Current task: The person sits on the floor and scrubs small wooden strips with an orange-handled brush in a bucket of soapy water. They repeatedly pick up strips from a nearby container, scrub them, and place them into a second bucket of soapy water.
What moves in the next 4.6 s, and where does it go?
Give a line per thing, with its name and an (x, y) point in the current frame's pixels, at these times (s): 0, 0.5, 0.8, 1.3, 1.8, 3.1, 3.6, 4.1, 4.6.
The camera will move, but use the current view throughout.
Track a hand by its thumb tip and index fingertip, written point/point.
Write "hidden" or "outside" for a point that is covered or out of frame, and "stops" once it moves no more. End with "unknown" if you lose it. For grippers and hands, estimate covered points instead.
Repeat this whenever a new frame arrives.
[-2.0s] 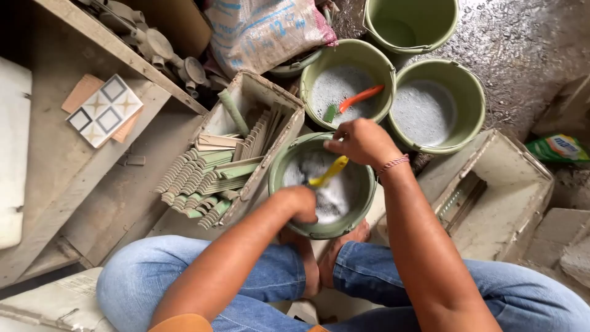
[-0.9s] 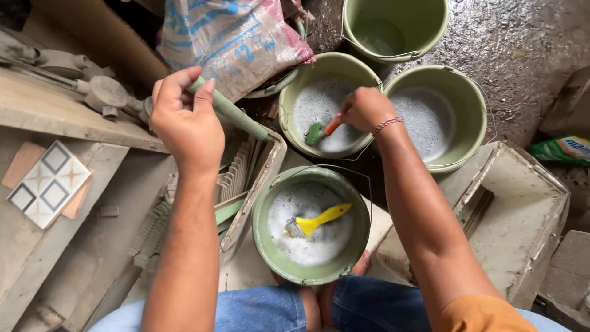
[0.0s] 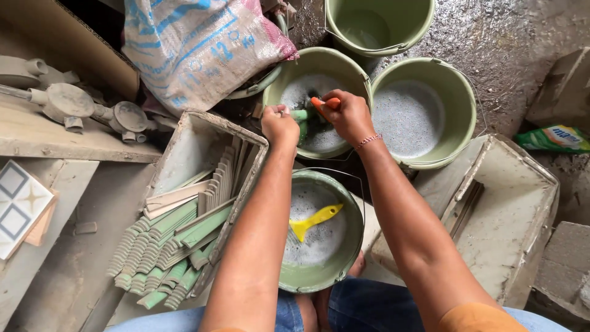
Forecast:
orange-handled brush: (322, 104) (322, 106) (323, 106) (317, 108) (314, 107) (326, 108) (323, 108) (340, 101) (341, 96)
green and tan strip: (297, 115) (295, 116) (296, 115) (292, 116) (292, 118) (299, 126) (293, 124) (306, 130) (307, 124)
left hand: (286, 110)/(285, 110) (285, 110)/(288, 107) (276, 104)/(284, 104) (278, 106)/(291, 109) (291, 115)/(287, 110) (285, 125)/(285, 109) (280, 107)/(299, 122) (299, 147)/(317, 123) (301, 127)/(303, 131)
right hand: (323, 109)/(323, 101) (321, 99)/(322, 93) (319, 110)/(317, 101) (314, 102)/(315, 97) (313, 94)/(316, 89) (319, 107)/(318, 107) (316, 91)/(325, 101) (334, 95)/(335, 95) (335, 92)/(338, 80)

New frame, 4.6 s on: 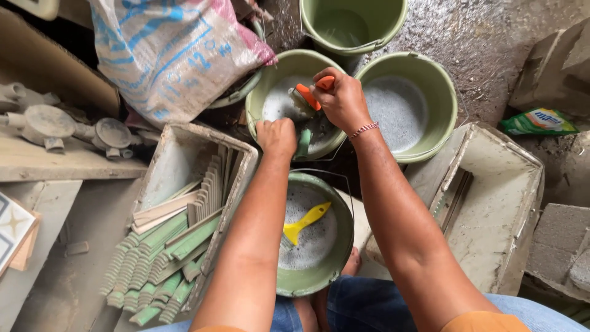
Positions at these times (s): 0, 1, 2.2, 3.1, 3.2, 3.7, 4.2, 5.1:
orange-handled brush: (311, 94) (310, 83) (326, 88) (333, 74) (330, 73) (312, 69) (317, 68) (329, 66)
green and tan strip: (289, 125) (290, 113) (285, 123) (295, 109) (288, 100) (284, 122) (281, 119) (285, 127)
left hand: (285, 129)/(287, 133) (285, 125)/(283, 119) (269, 151)/(282, 134) (299, 116)/(305, 114) (294, 100)/(289, 92) (288, 109)/(292, 100) (285, 107)/(290, 99) (290, 123)/(295, 107)
right hand: (313, 91)/(314, 80) (314, 88)/(313, 78) (324, 84)/(328, 76) (344, 59)/(349, 61) (344, 61)/(349, 63) (323, 73)/(324, 68) (330, 71)/(332, 65) (335, 66)/(341, 61)

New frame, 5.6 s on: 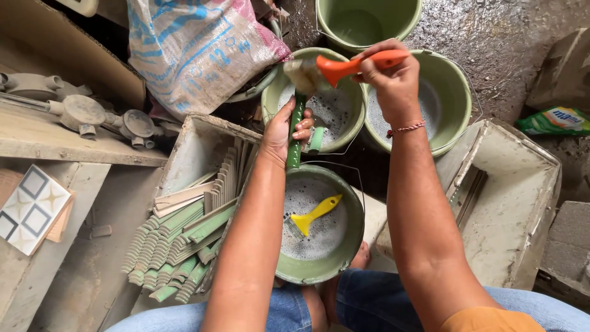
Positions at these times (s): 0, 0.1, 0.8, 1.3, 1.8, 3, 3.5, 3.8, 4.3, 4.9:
orange-handled brush: (341, 68) (349, 60) (337, 85) (326, 88) (321, 92) (313, 97) (313, 94) (314, 89) (324, 80) (328, 88)
green and tan strip: (296, 124) (298, 117) (335, 120) stops
bundle of green and tan strips: (225, 179) (225, 179) hidden hidden (208, 204) (215, 194) (215, 194) (214, 185) (212, 170) (210, 154)
left hand: (295, 98)/(305, 109) (294, 98)/(309, 94) (247, 127)/(251, 120) (251, 161)/(230, 140) (223, 197)/(228, 193) (211, 219)/(209, 216) (210, 217)/(204, 234) (234, 161)/(227, 149) (238, 173)/(234, 162) (222, 156)/(217, 159)
right hand: (361, 60)/(366, 56) (361, 55)/(366, 54) (354, 59)/(361, 65) (345, 58)/(352, 63) (341, 56)/(348, 59) (337, 62)/(344, 63) (338, 59)/(346, 59) (340, 56)/(347, 57) (348, 54)/(355, 53) (349, 52)/(354, 53)

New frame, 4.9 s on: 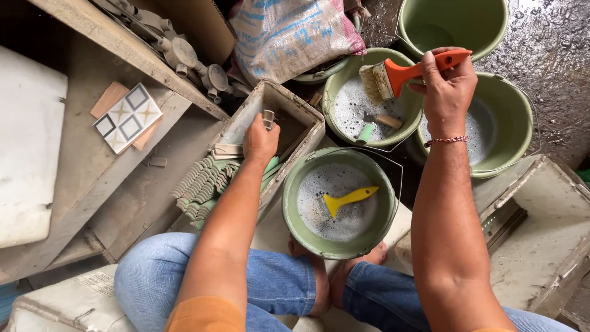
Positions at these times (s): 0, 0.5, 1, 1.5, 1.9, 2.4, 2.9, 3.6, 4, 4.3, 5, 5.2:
orange-handled brush: (407, 73) (395, 74) (392, 70) (399, 71) (353, 81) (365, 126) (355, 130) stops
bundle of green and tan strips: (267, 120) (246, 125) (246, 123) (258, 119) (242, 126) (237, 130) (213, 132) (126, 170) (98, 188) (93, 179) (80, 198) (74, 199)
left hand: (275, 126)/(270, 128) (253, 115)/(250, 121) (244, 90)/(243, 104) (254, 86)/(249, 100) (244, 88)/(238, 103) (242, 105)/(237, 118) (228, 118)/(224, 130) (151, 123)/(146, 146) (118, 134)/(110, 156) (108, 125)/(97, 145) (101, 143)/(97, 166) (96, 143)/(91, 167)
right hand: (427, 54)/(431, 56) (415, 54)/(421, 55) (411, 51)/(418, 50) (420, 49)/(428, 49) (366, 66)/(373, 62) (369, 131)/(362, 124) (255, 142)/(264, 121) (248, 154)/(245, 145) (225, 202)/(232, 153) (227, 185)/(233, 168) (236, 185)/(236, 157) (242, 178)/(237, 154)

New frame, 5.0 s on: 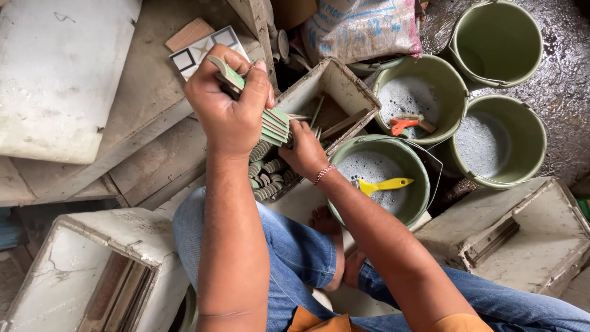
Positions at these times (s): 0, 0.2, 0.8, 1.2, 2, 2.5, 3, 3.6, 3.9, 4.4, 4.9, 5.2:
orange-handled brush: (404, 124) (404, 124) (404, 124) (404, 124) (404, 124) (404, 124) (404, 124) (404, 124) (400, 122) (448, 92) (467, 90) (482, 89)
bundle of green and tan strips: (258, 104) (255, 104) (241, 103) (251, 98) (273, 87) (282, 86) (281, 86) (387, 69) (439, 39) (425, 47) (418, 66) (416, 79)
left hand: (260, 61)/(248, 83) (257, 59)/(244, 82) (237, 57)/(225, 83) (245, 54)/(234, 79) (270, 47)/(266, 72) (278, 47)/(274, 68) (277, 44)/(278, 74) (398, 25)/(388, 46) outside/(460, 5) (446, 35)/(434, 48) (443, 66)/(431, 39) (417, 122)/(406, 123)
right hand: (282, 151)/(286, 124) (290, 145)/(290, 121) (285, 145)/(283, 135) (270, 172)/(273, 133) (337, 123)/(343, 126) (318, 139)/(320, 147) (300, 144)/(303, 141) (440, 100)/(428, 92) (411, 129)/(395, 112) (435, 96)/(449, 103) (459, 92)/(465, 91) (477, 91)/(483, 89)

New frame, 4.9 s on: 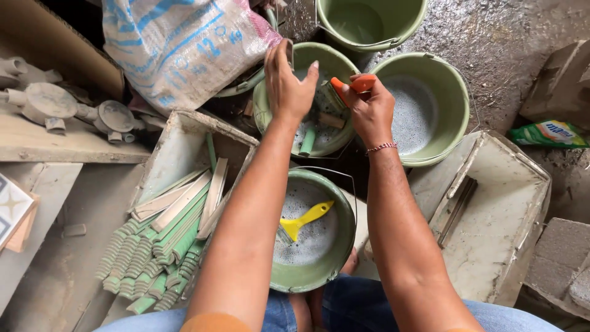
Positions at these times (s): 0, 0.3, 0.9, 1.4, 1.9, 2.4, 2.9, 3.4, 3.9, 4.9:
orange-handled brush: (345, 89) (360, 82) (362, 84) (365, 95) (347, 110) (366, 100) (373, 97) (365, 97) (336, 106) (319, 113)
green and tan strip: (331, 121) (325, 130) (309, 157) (283, 199) (274, 198) (294, 196) stops
green and tan strip: (308, 141) (305, 141) (302, 141) (292, 197) (282, 216) hidden hidden hidden (283, 203) hidden
bundle of green and tan strips: (293, 69) (301, 82) stops
tan strip: hidden (315, 91) (315, 91) (315, 91) (315, 91) (321, 79) (320, 88) (322, 92) (302, 122) (305, 135)
left hand: (315, 63)/(285, 39) (326, 123)/(320, 125) (315, 122)/(307, 119) (223, 204)/(241, 213) (293, 183)/(292, 188) (325, 99)/(327, 90) (312, 106)/(308, 101) (309, 114)/(312, 109) (297, 124)/(298, 122) (314, 123)/(306, 129)
right hand: (344, 87)/(350, 82) (363, 78)/(368, 73) (361, 78)/(369, 72) (367, 81)/(374, 77) (349, 97)/(356, 90) (369, 93)/(374, 92) (376, 93)/(381, 89) (368, 95)/(373, 92) (341, 101)/(345, 96) (320, 113)/(325, 112)

